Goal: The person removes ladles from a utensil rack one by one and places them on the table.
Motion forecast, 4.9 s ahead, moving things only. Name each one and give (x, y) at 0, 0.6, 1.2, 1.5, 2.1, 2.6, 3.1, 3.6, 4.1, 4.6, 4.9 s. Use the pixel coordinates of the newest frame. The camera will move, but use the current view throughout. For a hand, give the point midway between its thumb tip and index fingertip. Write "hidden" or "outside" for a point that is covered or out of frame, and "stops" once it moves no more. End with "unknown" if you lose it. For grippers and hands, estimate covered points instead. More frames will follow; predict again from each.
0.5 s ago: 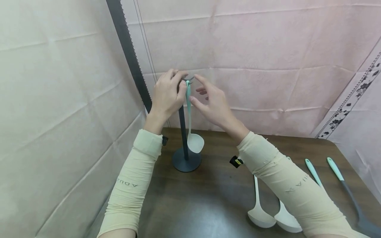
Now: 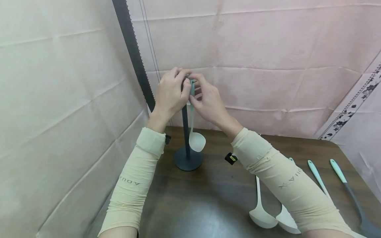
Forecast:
white ladle with mint handle: (192, 122) (195, 125) (201, 124) (201, 125) (203, 125) (202, 127) (207, 130) (213, 136) (221, 143) (226, 149) (229, 154)
right hand: (188, 86) (187, 87) (189, 87) (189, 87) (194, 85) (196, 85) (202, 88) (209, 93) (217, 100) (224, 106) (228, 112)

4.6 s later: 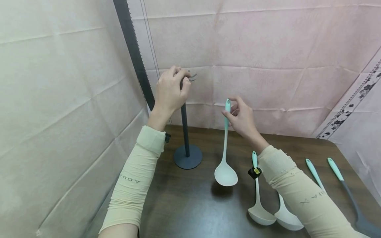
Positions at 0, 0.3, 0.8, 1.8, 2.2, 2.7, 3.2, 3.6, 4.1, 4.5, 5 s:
white ladle with mint handle: (225, 147) (228, 152) (231, 160) (230, 171) (231, 177) (232, 180) (233, 183) (233, 185) stops
right hand: (223, 105) (227, 110) (229, 118) (228, 132) (229, 138) (230, 142) (229, 145) (230, 149) stops

